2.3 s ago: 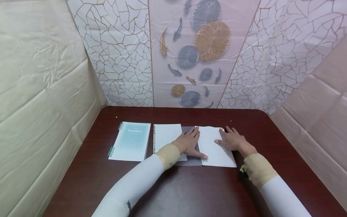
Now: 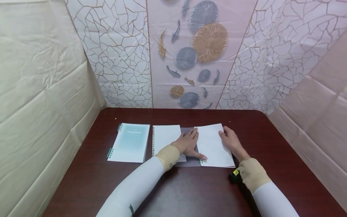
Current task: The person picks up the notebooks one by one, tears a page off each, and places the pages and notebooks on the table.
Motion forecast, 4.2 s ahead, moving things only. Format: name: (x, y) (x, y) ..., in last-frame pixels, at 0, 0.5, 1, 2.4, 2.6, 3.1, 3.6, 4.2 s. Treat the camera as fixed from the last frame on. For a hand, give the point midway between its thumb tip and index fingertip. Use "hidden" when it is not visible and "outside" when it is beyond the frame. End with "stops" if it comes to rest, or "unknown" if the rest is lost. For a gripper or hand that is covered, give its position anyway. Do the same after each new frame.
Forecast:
right hand: (223, 132) (223, 132) (223, 132) (226, 135) (228, 133) (228, 137) (229, 138) (232, 140)

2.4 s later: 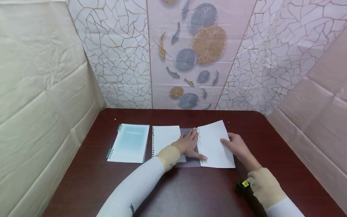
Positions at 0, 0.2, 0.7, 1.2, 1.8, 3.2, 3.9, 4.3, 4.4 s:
white lined notebook page: (215, 145) (215, 144) (215, 144) (216, 145) (217, 146) (226, 144) (243, 124) (250, 128) (250, 131)
right hand: (225, 135) (227, 133) (227, 137) (229, 138) (231, 141) (239, 138) (254, 118) (261, 122) (262, 124)

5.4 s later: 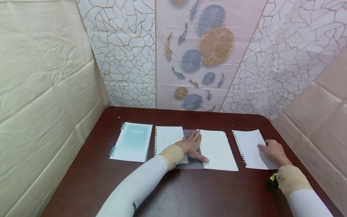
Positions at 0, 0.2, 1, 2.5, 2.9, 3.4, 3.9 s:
left hand: (207, 146) (207, 146) (206, 139) (186, 129) (177, 131) (186, 136) (199, 137)
right hand: (266, 144) (265, 145) (230, 130) (220, 145) (221, 145) (222, 146) (224, 144)

